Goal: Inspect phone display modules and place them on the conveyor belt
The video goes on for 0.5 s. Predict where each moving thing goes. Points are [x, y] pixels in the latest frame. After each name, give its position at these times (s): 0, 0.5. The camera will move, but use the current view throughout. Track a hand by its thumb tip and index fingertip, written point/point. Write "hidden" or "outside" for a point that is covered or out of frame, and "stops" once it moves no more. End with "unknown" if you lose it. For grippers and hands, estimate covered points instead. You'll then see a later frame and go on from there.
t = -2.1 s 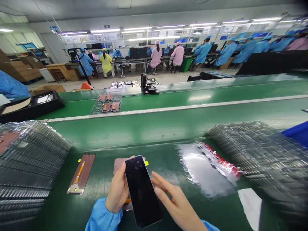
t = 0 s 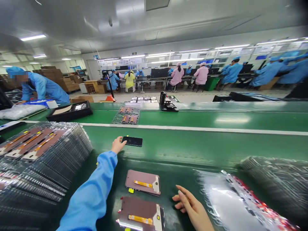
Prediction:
left hand: [125, 141]/[123, 138] [114, 168]/[111, 160]
right hand: [180, 191]/[175, 188] [175, 196]/[169, 192]

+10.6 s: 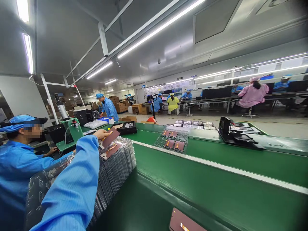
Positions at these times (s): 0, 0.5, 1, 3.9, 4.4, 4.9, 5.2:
bunch of copper-backed display modules: [110, 138] [113, 146] [139, 152] hidden hidden hidden hidden
left hand: [112, 133]/[111, 135] [117, 140]/[116, 142] [137, 148]/[138, 146] unknown

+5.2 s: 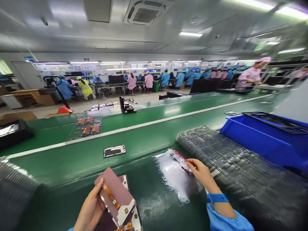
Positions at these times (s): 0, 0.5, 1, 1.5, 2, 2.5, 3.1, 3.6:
copper-backed display module with yellow tab: [116, 196] [145, 193] [151, 178] [151, 184] [156, 191] [142, 209] [141, 208] [134, 214]
blue-edged phone frame: [115, 151] [115, 151] [101, 157] [87, 170] [108, 215] [107, 217] [104, 211] [108, 210]
left hand: [108, 182]/[110, 179] [133, 174]/[141, 184] [98, 157]/[97, 152] [77, 167]/[75, 160] [96, 215]/[110, 184] [106, 225]/[117, 184] outside/[123, 186] outside/[124, 187]
right hand: [187, 162]/[187, 163] [158, 179]/[141, 198] [156, 168]/[140, 180] [153, 172]/[141, 177] [161, 211]/[151, 176] outside/[136, 198] outside/[136, 196] outside/[130, 206]

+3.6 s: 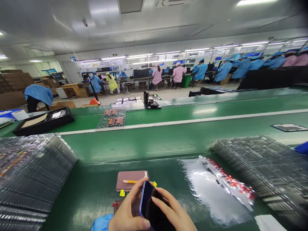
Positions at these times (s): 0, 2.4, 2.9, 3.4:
copper-backed display module with yellow tab: [158, 210] [155, 207] [150, 198] [146, 190]
blue-edged phone frame: [147, 205] [148, 204] [149, 199] [146, 191]
left hand: [146, 226]/[148, 180] [148, 227]/[145, 183] [135, 177]/[145, 176] [130, 170]/[145, 172]

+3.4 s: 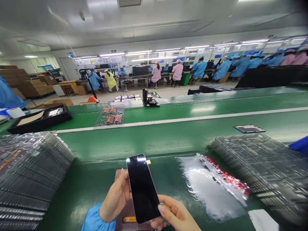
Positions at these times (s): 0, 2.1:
copper-backed display module with yellow tab: [143, 188] [144, 197]
blue-edged phone frame: [142, 189] [143, 198]
left hand: [127, 168]/[142, 170] [131, 169]/[134, 165]

